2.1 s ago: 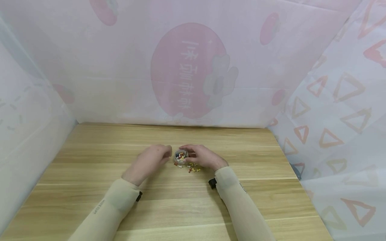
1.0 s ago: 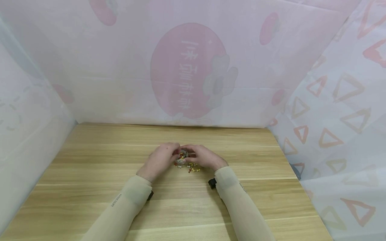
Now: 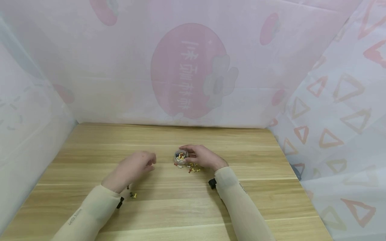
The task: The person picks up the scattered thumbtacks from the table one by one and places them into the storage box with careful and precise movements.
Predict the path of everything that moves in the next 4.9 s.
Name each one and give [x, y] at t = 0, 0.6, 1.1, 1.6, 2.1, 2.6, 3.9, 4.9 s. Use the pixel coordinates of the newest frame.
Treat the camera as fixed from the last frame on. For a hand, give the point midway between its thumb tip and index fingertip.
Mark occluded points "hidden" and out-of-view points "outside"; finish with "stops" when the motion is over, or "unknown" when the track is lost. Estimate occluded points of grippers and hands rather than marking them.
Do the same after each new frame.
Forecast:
blue thumbtack: [128, 187] [128, 187] [128, 186] hidden hidden hidden [177, 154] hidden
left hand: [150, 165] [126, 177] [127, 184] [132, 177] [149, 170] [157, 165] [171, 155] [158, 165]

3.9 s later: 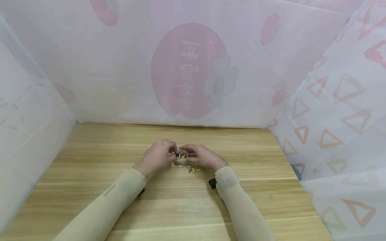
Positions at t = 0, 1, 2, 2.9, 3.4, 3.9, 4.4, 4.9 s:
yellow thumbtack: [135, 195] [135, 195] [135, 195] [136, 194] [144, 186] [144, 181] [147, 178] [147, 178]
left hand: [171, 155] [158, 164] [129, 195] [130, 194] [138, 186] [138, 181] [147, 168] [161, 158]

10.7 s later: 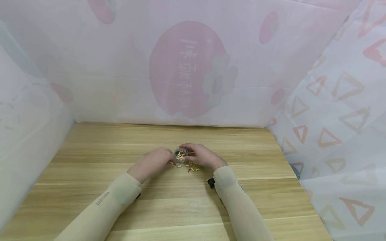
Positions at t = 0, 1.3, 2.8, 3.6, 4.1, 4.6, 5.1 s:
left hand: [170, 164] [168, 162] [172, 152] [174, 166] [172, 170] [168, 170] [171, 163]

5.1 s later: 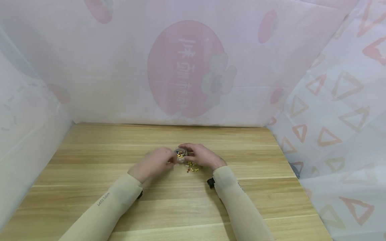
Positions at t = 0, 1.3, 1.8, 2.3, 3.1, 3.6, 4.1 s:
dark thumbtack: hidden hidden hidden hidden [207, 160] [207, 157] [200, 154]
left hand: [170, 164] [173, 152] [170, 153] [175, 156] stops
right hand: [176, 152] [176, 152] [173, 153] [185, 148] [203, 157] [201, 159] [196, 154]

